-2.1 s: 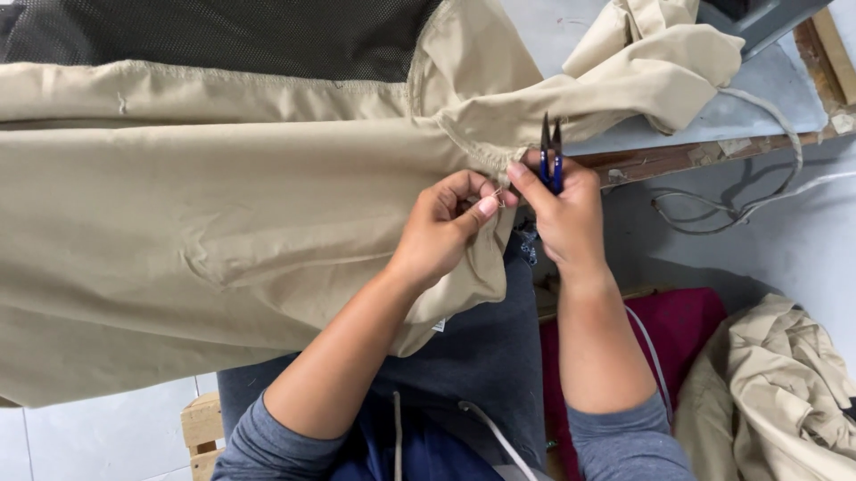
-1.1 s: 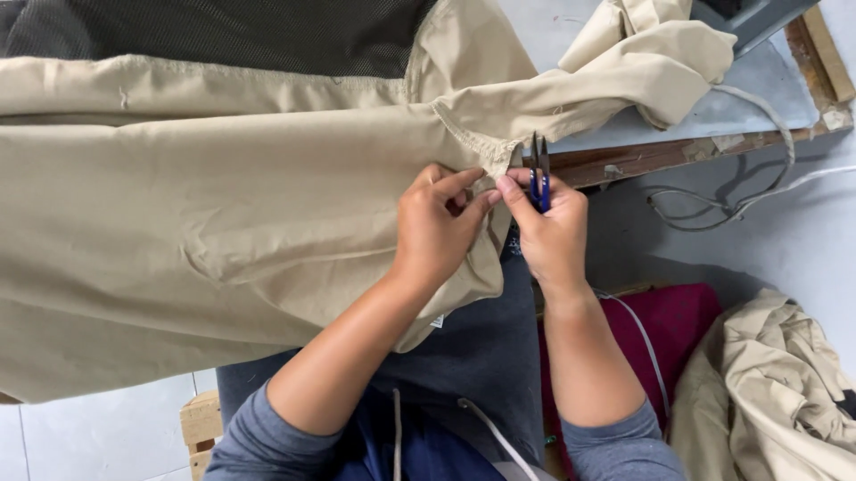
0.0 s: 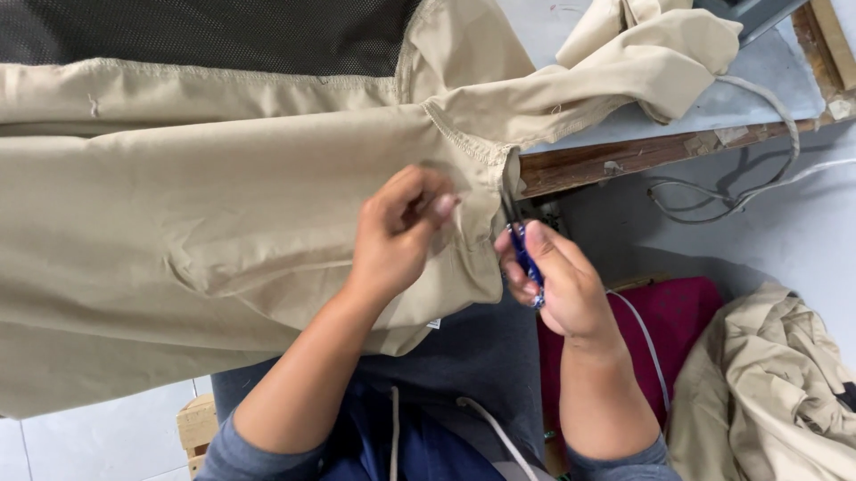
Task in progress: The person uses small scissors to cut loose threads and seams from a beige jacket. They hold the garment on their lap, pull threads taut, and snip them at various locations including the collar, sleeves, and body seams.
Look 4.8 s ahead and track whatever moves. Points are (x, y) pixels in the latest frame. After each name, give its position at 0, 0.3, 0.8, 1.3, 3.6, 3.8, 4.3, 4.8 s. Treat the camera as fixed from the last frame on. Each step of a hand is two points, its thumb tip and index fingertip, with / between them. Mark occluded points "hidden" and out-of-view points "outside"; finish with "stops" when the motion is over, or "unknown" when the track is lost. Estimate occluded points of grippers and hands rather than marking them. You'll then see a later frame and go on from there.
beige jacket with black mesh lining: (301, 176) (299, 177) (299, 167) (299, 168) (285, 168) (295, 163) stops
blue-handled thread snips: (522, 244) (546, 239) (524, 232) (531, 236) (541, 218) (521, 243) (525, 248) (543, 247)
left hand: (448, 197)/(449, 202) (441, 286)/(441, 294) (476, 234)/(473, 209) (450, 226)/(458, 235) unknown
right hand: (535, 227)/(498, 244) (556, 227)/(520, 237) (485, 233)/(486, 224) (494, 242)/(497, 233) (503, 228)/(502, 218) (493, 252)/(498, 249) (490, 265)/(491, 258) (506, 262)/(502, 243)

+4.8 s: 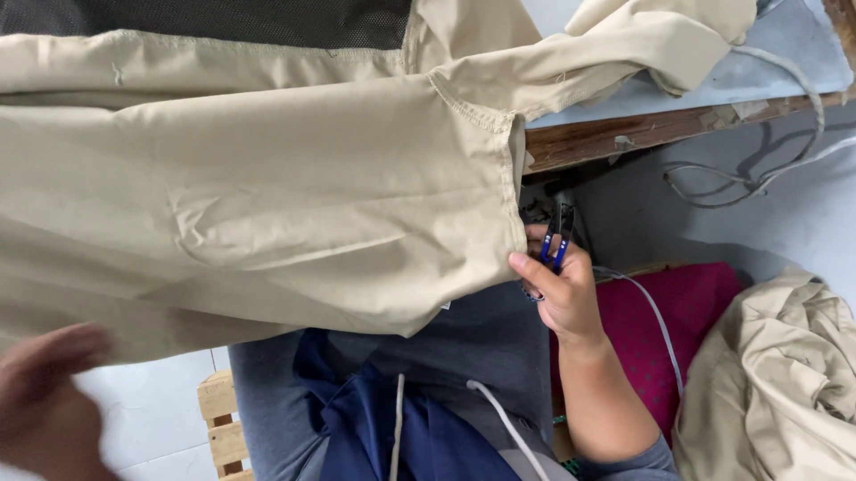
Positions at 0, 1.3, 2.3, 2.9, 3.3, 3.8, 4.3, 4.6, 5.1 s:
blue-handled thread snips: (555, 240) (564, 242) (502, 278) (544, 181) (505, 216) (687, 231) (570, 165) (626, 150) (639, 193)
left hand: (122, 347)/(133, 325) (387, 205)/(410, 207) (486, 197)/(470, 154) (466, 194)/(478, 172) (463, 203)/(472, 155) (455, 211)/(478, 157) (467, 213)/(499, 183) (464, 220)/(491, 194) (522, 139)/(513, 110)
right hand: (516, 255)/(513, 236) (506, 247)/(513, 222) (468, 257)/(470, 237) (503, 168)/(506, 172) (473, 209)/(482, 198) (651, 214)/(661, 204) (515, 149)/(535, 128) (585, 123)/(595, 136) (605, 174)/(605, 192)

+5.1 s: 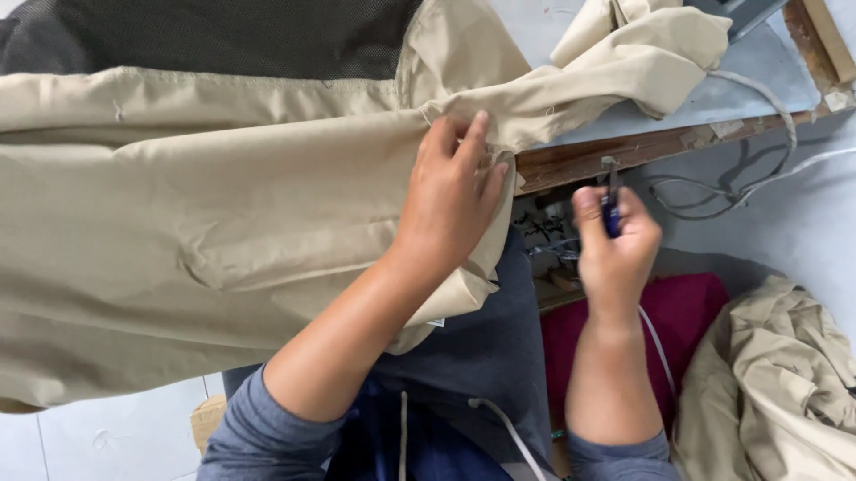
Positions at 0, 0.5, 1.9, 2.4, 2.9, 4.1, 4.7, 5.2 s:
beige jacket with black mesh lining: (302, 182) (292, 182) (294, 183) (286, 175) (286, 175) (301, 171) (341, 168) (328, 162)
blue-handled thread snips: (611, 207) (493, 228) (468, 221) (595, 139) (699, 203) (534, 230) (599, 215) (632, 205)
left hand: (497, 159)/(486, 132) (459, 152)/(463, 154) (441, 159)/(441, 164) outside/(15, 284) unknown
right hand: (578, 190)/(580, 207) (504, 211)/(462, 236) (482, 195)/(456, 225) (533, 135)/(558, 127) (680, 181)/(670, 198) (500, 238)/(504, 235) (570, 224)/(573, 215) (589, 204)/(586, 196)

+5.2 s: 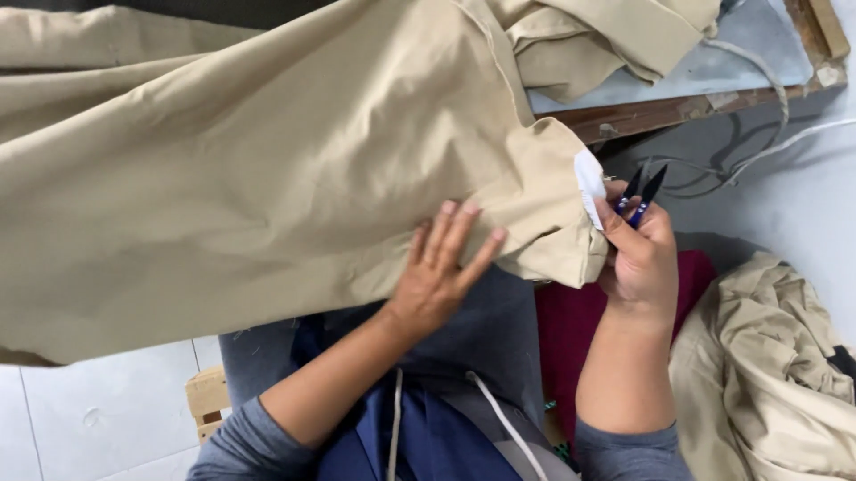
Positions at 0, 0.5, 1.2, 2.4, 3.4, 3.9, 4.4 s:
beige jacket with black mesh lining: (328, 150) (320, 151) (309, 156) (304, 157) (309, 161) (298, 159) (307, 162)
blue-handled thread snips: (638, 199) (617, 266) (554, 302) (503, 317) (595, 233) (511, 228) (497, 202)
left hand: (480, 273)/(503, 237) (391, 283)/(390, 266) (505, 279)/(488, 259) (478, 273)/(476, 276) (446, 388)/(451, 393) (4, 436)/outside (60, 355)/outside
right hand: (594, 197)/(591, 190) (564, 255)/(581, 247) (502, 276)/(515, 263) (507, 303)/(479, 327) (580, 223)/(599, 217) (474, 223)/(486, 220) (473, 195)/(490, 200)

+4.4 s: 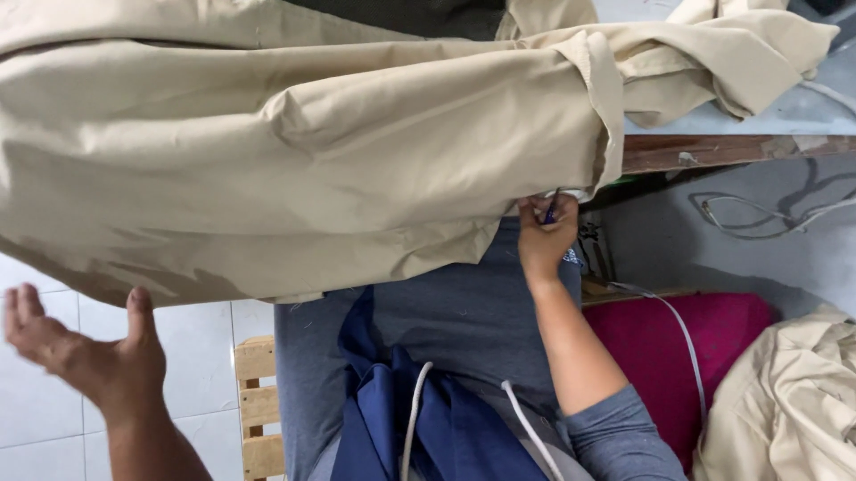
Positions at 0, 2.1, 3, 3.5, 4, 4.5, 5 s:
beige jacket with black mesh lining: (368, 147) (403, 93) (391, 85) (389, 102) (397, 92) (371, 92) (379, 97)
blue-handled thread snips: (551, 208) (700, 42) (698, 210) (495, 278) (429, 247) (559, 197) (592, 236)
right hand: (527, 199)/(544, 206) (684, 19)/outside (666, 163)/(682, 159) (467, 273)/(464, 265) (400, 262)/(397, 252) (539, 190)/(549, 188) (563, 231)/(553, 232)

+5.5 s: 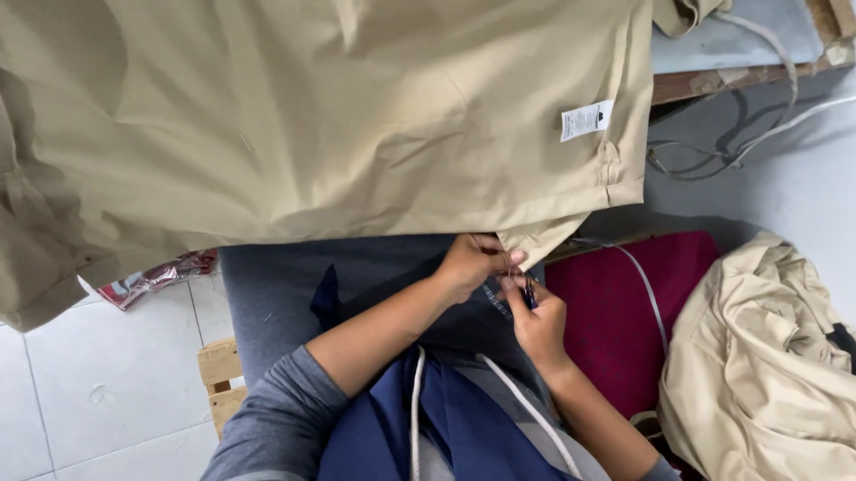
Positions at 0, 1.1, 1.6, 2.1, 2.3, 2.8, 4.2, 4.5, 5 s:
beige jacket with black mesh lining: (328, 123) (311, 131) (313, 133) (280, 121) (280, 121) (280, 121) (280, 121) (290, 106) (262, 109)
blue-handled thread snips: (528, 294) (498, 288) (496, 284) (517, 286) (506, 265) (461, 263) (378, 293) (275, 308) (166, 329)
left hand: (523, 259)/(518, 256) (483, 274)/(478, 269) (485, 276)/(480, 272) (286, 290)/(286, 282) (73, 396)/(95, 363) (155, 314)/(104, 300) (42, 334)/outside (105, 329)/(102, 327) (66, 351)/(85, 352)
right hand: (502, 278)/(501, 283) (496, 276)/(483, 293) (492, 272)/(488, 297) (514, 275)/(504, 296) (504, 262)/(494, 279) (451, 256)/(443, 274) (368, 302)/(368, 311) (278, 314)/(278, 327) (130, 319)/(147, 354)

